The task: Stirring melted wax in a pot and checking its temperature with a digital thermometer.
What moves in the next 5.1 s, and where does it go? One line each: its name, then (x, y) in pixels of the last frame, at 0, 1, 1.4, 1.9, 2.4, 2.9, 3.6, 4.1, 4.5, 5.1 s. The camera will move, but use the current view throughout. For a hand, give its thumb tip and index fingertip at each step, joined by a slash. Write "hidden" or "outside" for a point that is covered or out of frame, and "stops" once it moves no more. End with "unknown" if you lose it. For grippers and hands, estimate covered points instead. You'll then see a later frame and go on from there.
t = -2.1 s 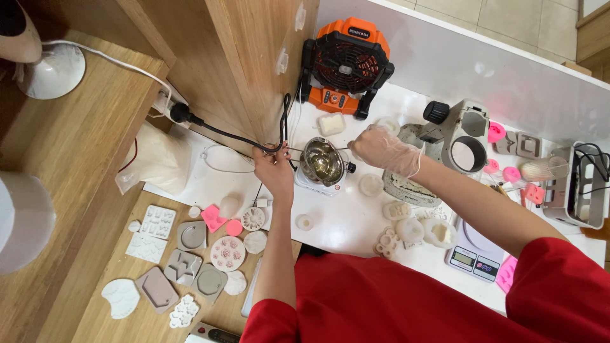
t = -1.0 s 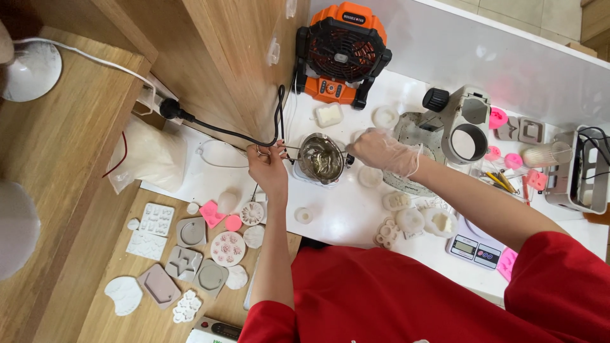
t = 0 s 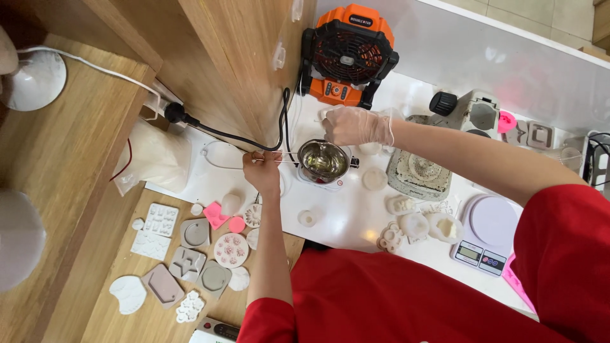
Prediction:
steel melting pot with wire handle: (322, 161) (323, 160) (324, 161) (324, 160) (324, 162) (324, 162) (323, 162) (325, 159) (329, 155) (330, 149)
thin gold stirring spoon: (323, 144) (322, 144) (320, 145) (322, 144) (322, 144) (325, 141) (329, 143) (350, 136) (367, 148) (362, 153)
left hand: (267, 152)/(260, 154) (269, 154)/(262, 155) (270, 153)/(263, 155) (270, 152)/(263, 155) (270, 154)/(263, 155) (270, 153)/(262, 155) (270, 154)/(263, 155) (270, 162)/(264, 169) (274, 169)/(258, 173) (289, 164)/(291, 167)
right hand: (322, 127)/(330, 132) (320, 124)/(330, 131) (322, 126)/(332, 132) (321, 125)/(331, 130) (328, 122)/(337, 129) (345, 120)/(345, 122) (350, 115)/(355, 128) (367, 138)/(362, 136) (385, 155)/(382, 151) (381, 155)/(377, 149)

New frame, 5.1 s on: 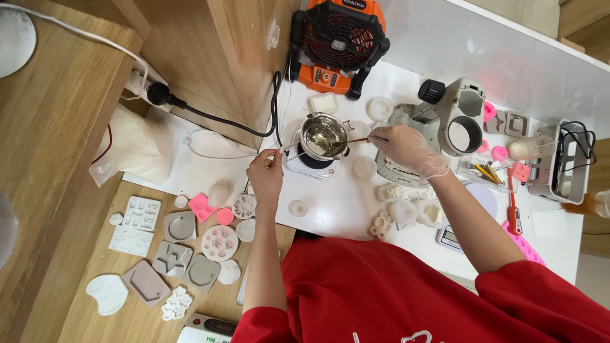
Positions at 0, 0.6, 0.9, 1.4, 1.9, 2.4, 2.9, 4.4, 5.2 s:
steel melting pot with wire handle: (322, 137) (323, 141) (320, 144) (319, 138) (319, 140) (318, 150) (322, 149) stops
thin gold stirring spoon: (355, 141) (355, 139) (350, 138) (344, 133) (343, 136) (342, 151) (342, 163) (336, 169) (337, 168)
left hand: (280, 152)/(282, 155) (281, 168)/(283, 167) (283, 179)/(286, 181) (306, 179)/(304, 180) (315, 182)/(312, 192) (314, 185)/(306, 203) stops
right hand: (373, 142)/(369, 137) (368, 147)/(367, 140) (363, 146)/(362, 140) (358, 140)/(356, 136) (357, 145)/(355, 141) (353, 151)/(352, 148) (347, 177)/(344, 173) (348, 187)/(349, 188) (358, 181)/(356, 186)

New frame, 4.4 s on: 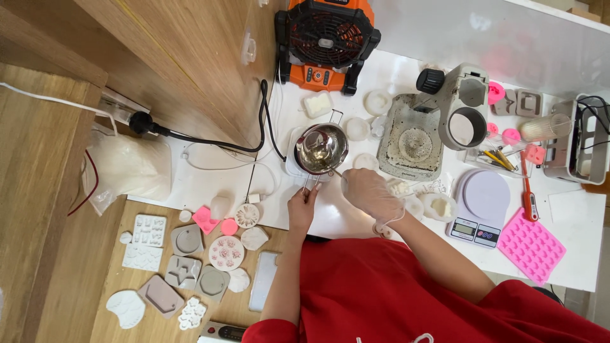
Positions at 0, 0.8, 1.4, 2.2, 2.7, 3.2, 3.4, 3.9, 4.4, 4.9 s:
steel melting pot with wire handle: (321, 149) (322, 149) (321, 148) (320, 148) (320, 147) (316, 145) (314, 144) (307, 149) (316, 150) (318, 150)
thin gold stirring spoon: (333, 170) (334, 169) (333, 170) (325, 175) (334, 169) (337, 151) (326, 141) (308, 141) (327, 163) (316, 176)
left hand: (318, 187)/(310, 203) (318, 188)/(311, 203) (318, 187)/(310, 202) (318, 187)/(310, 202) (317, 186)/(309, 202) (309, 180)/(302, 203) (307, 179)/(300, 201) (296, 178)/(285, 200) (306, 181)/(296, 203) (310, 181)/(301, 203)
right hand: (346, 188)/(348, 188) (356, 181)/(355, 185) (349, 183)/(349, 190) (339, 196)/(345, 198) (347, 191)/(351, 190) (349, 151)/(348, 153) (331, 137)/(334, 136) (314, 125)/(318, 134) (342, 168)/(347, 171) (326, 193)/(328, 197)

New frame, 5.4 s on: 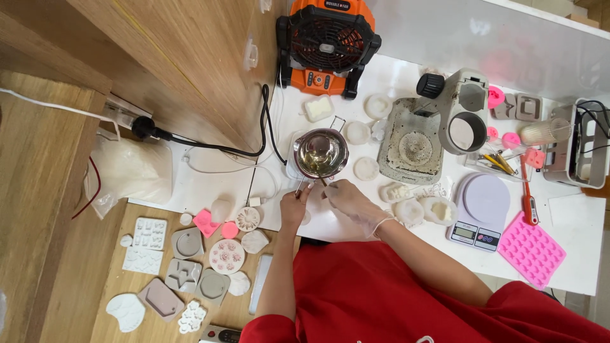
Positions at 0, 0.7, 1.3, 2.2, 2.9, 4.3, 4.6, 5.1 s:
right hand: (325, 191)/(321, 201) (325, 189)/(324, 193) (318, 191)/(316, 199) (315, 185)/(314, 193) (310, 190)/(311, 191) (308, 190)/(310, 190) (316, 193)/(318, 195) (337, 191)/(339, 197)

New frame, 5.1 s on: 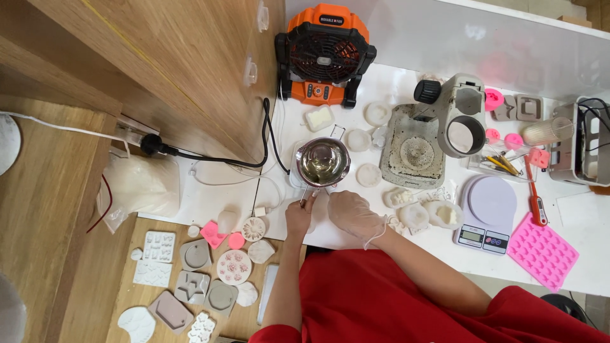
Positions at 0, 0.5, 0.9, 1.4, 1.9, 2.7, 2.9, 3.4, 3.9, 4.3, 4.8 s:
thin gold stirring spoon: (324, 187) (333, 186) (335, 186) (329, 187) (312, 182) (329, 169) (331, 165) (339, 158) (338, 149) (339, 147) (339, 153)
left hand: (315, 192)/(307, 215) (316, 193)/(308, 215) (316, 193)/(308, 214) (318, 193)/(309, 214) (313, 195)/(307, 212) (309, 189)/(302, 212) (307, 188)/(300, 209) (303, 191)/(297, 204) (293, 197)/(288, 200) (289, 205)/(284, 197) (282, 209)/(285, 195)
right hand: (339, 200)/(342, 206) (355, 204)/(352, 206) (359, 205)/(352, 207) (348, 211)/(347, 215) (318, 197)/(321, 208) (339, 179)/(343, 181) (344, 174)/(345, 172) (345, 161)/(347, 158) (347, 154)/(349, 151) stops

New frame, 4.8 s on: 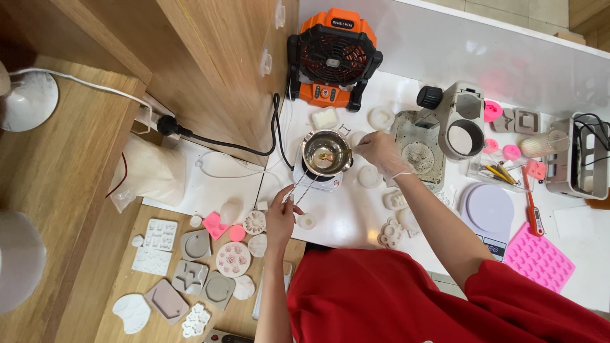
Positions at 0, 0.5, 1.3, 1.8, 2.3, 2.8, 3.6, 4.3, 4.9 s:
thin gold stirring spoon: (347, 151) (345, 162) (339, 145) (322, 127) (324, 127) (325, 129) (331, 130) stops
right hand: (357, 151)/(357, 149) (357, 164)/(358, 166) (348, 140)/(346, 137) (331, 116)/(335, 119) (331, 114)/(341, 117) (332, 115)/(342, 120) (343, 118)/(348, 122) (346, 122)/(350, 130) (346, 120)/(349, 132)

